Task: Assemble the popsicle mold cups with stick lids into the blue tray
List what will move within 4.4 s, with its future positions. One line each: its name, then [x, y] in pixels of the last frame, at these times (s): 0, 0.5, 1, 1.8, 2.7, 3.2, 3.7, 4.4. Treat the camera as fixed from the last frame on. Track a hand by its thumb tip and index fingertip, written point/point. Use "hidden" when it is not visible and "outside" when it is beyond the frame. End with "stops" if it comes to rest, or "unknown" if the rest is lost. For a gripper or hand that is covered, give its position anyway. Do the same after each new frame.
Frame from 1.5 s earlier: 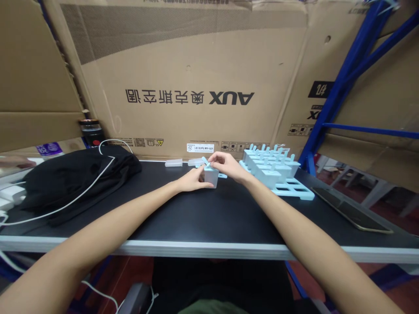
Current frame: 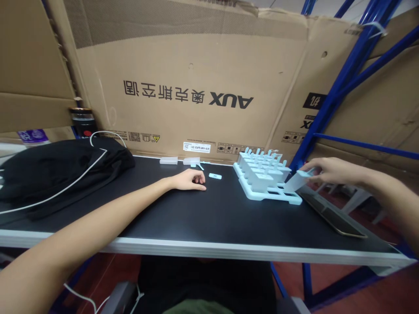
translucent popsicle cup: [256, 181] [287, 178] stops
blue slotted cup lid: [259, 173] [291, 171] stops
blue popsicle stick: [265, 169] [298, 167] [291, 166] [293, 167] hidden hidden [294, 168] [294, 168]
translucent popsicle cup: [168, 160] [168, 160] [168, 160] [168, 160] [168, 160] [168, 160] [169, 161] [199, 174]
left hand: [205, 190]/[203, 184] [203, 187]/[203, 183] [202, 186]/[203, 184] [202, 186]/[203, 184] [202, 186]/[203, 184] [200, 180]/[200, 177] [179, 166]/[175, 160] [205, 183]/[203, 170]

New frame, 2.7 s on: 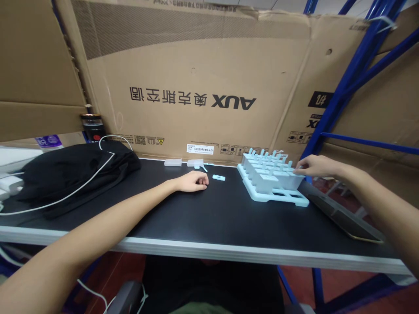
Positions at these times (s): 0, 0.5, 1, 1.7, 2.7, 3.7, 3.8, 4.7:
translucent popsicle cup: [173, 162] [173, 162] [173, 163] [202, 176] [197, 175] [196, 169] [198, 169] [206, 175]
blue slotted cup lid: [219, 178] [219, 178] [216, 177] [212, 175] [201, 175] [200, 166] [202, 167] [207, 167]
blue popsicle stick: [205, 168] [205, 168] [205, 168] hidden [208, 170] [216, 161] [218, 160] [207, 161]
left hand: [205, 187]/[207, 185] [203, 182]/[204, 179] [183, 168]/[179, 163] [208, 185]/[207, 172] [204, 181]/[204, 172] [205, 177]/[202, 160] [205, 178]/[203, 162] [207, 182]/[208, 175]

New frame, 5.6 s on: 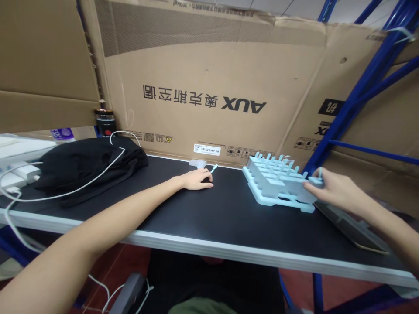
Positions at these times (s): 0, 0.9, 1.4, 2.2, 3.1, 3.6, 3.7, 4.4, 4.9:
blue slotted cup lid: [316, 181] [311, 187] [311, 188] [316, 189] stops
blue popsicle stick: [320, 173] [316, 181] [317, 182] [321, 184] stops
translucent popsicle cup: [197, 163] [197, 163] [202, 163] [197, 167] [204, 170] [197, 166] [197, 167] [207, 171] [207, 173]
blue slotted cup lid: [200, 167] [200, 167] [200, 167] [200, 167] [201, 168] [202, 169] [206, 172] [211, 170] [210, 173]
blue popsicle stick: [213, 168] [213, 168] [213, 168] [213, 168] [222, 175] hidden hidden hidden hidden
left hand: [213, 186]/[211, 183] [212, 184]/[210, 182] [207, 174]/[206, 168] [206, 175]/[201, 170] [208, 179]/[204, 169] [196, 171]/[194, 165] [199, 172]/[196, 166] [213, 179]/[211, 161] [213, 180]/[212, 171]
right hand: [304, 182]/[314, 178] [298, 190]/[309, 189] [299, 190]/[310, 189] [220, 176]/[213, 168] [225, 176]/[225, 177] [203, 171]/[204, 170] [207, 173]/[207, 171] [209, 170]/[212, 174] [211, 173]/[212, 178]

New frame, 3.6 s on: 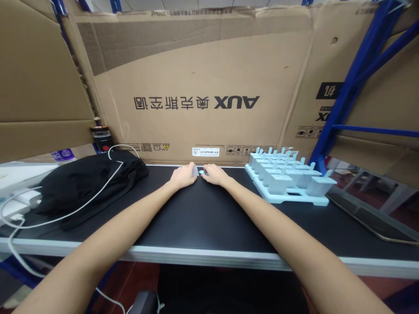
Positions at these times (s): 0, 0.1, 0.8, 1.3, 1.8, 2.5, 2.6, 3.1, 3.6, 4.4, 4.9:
translucent popsicle cup: [194, 171] [195, 171] [204, 175] [204, 177] [204, 177] [206, 175] [207, 175] [207, 174] [208, 174] [214, 178] [218, 178]
blue slotted cup lid: [201, 173] [205, 176] [208, 173] [208, 176] [207, 176] [211, 175] [212, 173] [211, 172] [213, 171] [214, 174] [216, 167]
blue popsicle stick: hidden hidden hidden hidden [226, 179] [222, 173] [221, 167] [219, 168] [217, 168] [214, 172] [216, 161]
left hand: [195, 176]/[193, 170] [198, 177]/[195, 171] [212, 182]/[209, 164] [213, 183]/[211, 173] [212, 180]/[209, 174] [212, 183]/[210, 170] [213, 182]/[209, 169] [215, 186]/[206, 168] [215, 186]/[203, 174] [212, 185]/[214, 186] [211, 186]/[212, 185]
right hand: [202, 175]/[203, 173] [206, 177]/[207, 174] [207, 173]/[211, 177] [210, 176]/[212, 181] [229, 185]/[235, 184] [228, 174]/[226, 174] [228, 166]/[225, 166] [223, 166]/[221, 165] [211, 179]/[214, 169] [210, 180]/[214, 174] [215, 176]/[217, 165]

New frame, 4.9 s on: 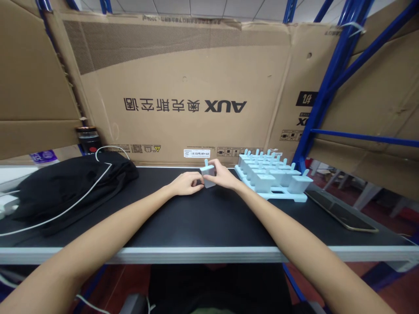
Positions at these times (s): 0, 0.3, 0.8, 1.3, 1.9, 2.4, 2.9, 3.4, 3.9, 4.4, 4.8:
translucent popsicle cup: [299, 185] [299, 185] [299, 185] [299, 185] [299, 185] [299, 185] [299, 185] [299, 185] [289, 185] [241, 182] [232, 176]
blue slotted cup lid: [302, 178] [302, 178] [302, 178] [302, 178] [302, 178] [302, 178] [302, 178] [302, 178] [272, 174] [249, 172] [233, 170]
translucent popsicle cup: [209, 178] [211, 177] [214, 168] [291, 174] [284, 183] [283, 185] [282, 185] [282, 185] [274, 185] [224, 182] [218, 177]
blue slotted cup lid: [207, 167] [206, 170] [214, 161] [293, 161] [288, 174] [285, 176] [283, 177] [283, 177] [274, 178] [224, 174] [218, 169]
blue popsicle stick: [206, 162] [203, 163] [216, 157] [298, 155] [291, 168] [286, 169] [283, 171] [286, 171] [277, 172] [225, 168] [218, 164]
blue popsicle mold tray: [273, 189] [273, 189] [273, 189] [273, 189] [273, 189] [273, 189] [273, 189] [273, 189] [265, 190] [223, 187] [216, 182]
left hand: [202, 187]/[202, 185] [201, 187]/[205, 183] [201, 185]/[209, 176] [201, 186]/[205, 184] [202, 186]/[203, 187] [202, 186]/[203, 187] [202, 186]/[203, 187] [202, 186]/[203, 187] [204, 186]/[204, 186] [203, 192]/[203, 162] [200, 187]/[199, 161]
right hand: [205, 177]/[208, 166] [207, 177]/[208, 168] [210, 165]/[215, 161] [282, 159]/[292, 152] [286, 180]/[285, 173] [281, 178]/[281, 176] [292, 175]/[283, 178] [289, 166]/[287, 164] [280, 175]/[281, 161] [235, 168]/[242, 155] [270, 165]/[282, 158]

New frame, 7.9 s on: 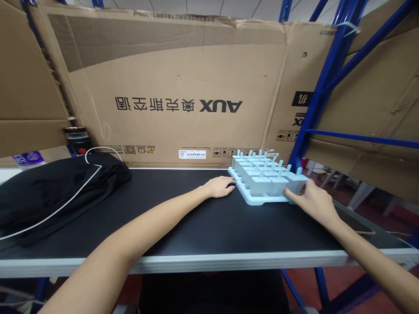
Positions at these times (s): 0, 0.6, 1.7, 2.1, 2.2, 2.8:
translucent popsicle cup: [295, 186] [318, 174] [205, 184] [204, 186] [204, 186] [208, 180]
blue slotted cup lid: [297, 177] [321, 162] [200, 182] [197, 187] [194, 190] [191, 179]
blue popsicle stick: [299, 171] [323, 154] [191, 175] [192, 175] stops
left hand: [235, 187]/[236, 184] [225, 203]/[228, 202] [189, 177]/[189, 171] [202, 183]/[203, 180] [201, 183]/[202, 181] [190, 176]/[189, 181]
right hand: [285, 188]/[300, 187] [304, 175]/[322, 167] [200, 188]/[206, 181] [198, 190]/[205, 182] [199, 190]/[206, 182] [203, 181]/[210, 176]

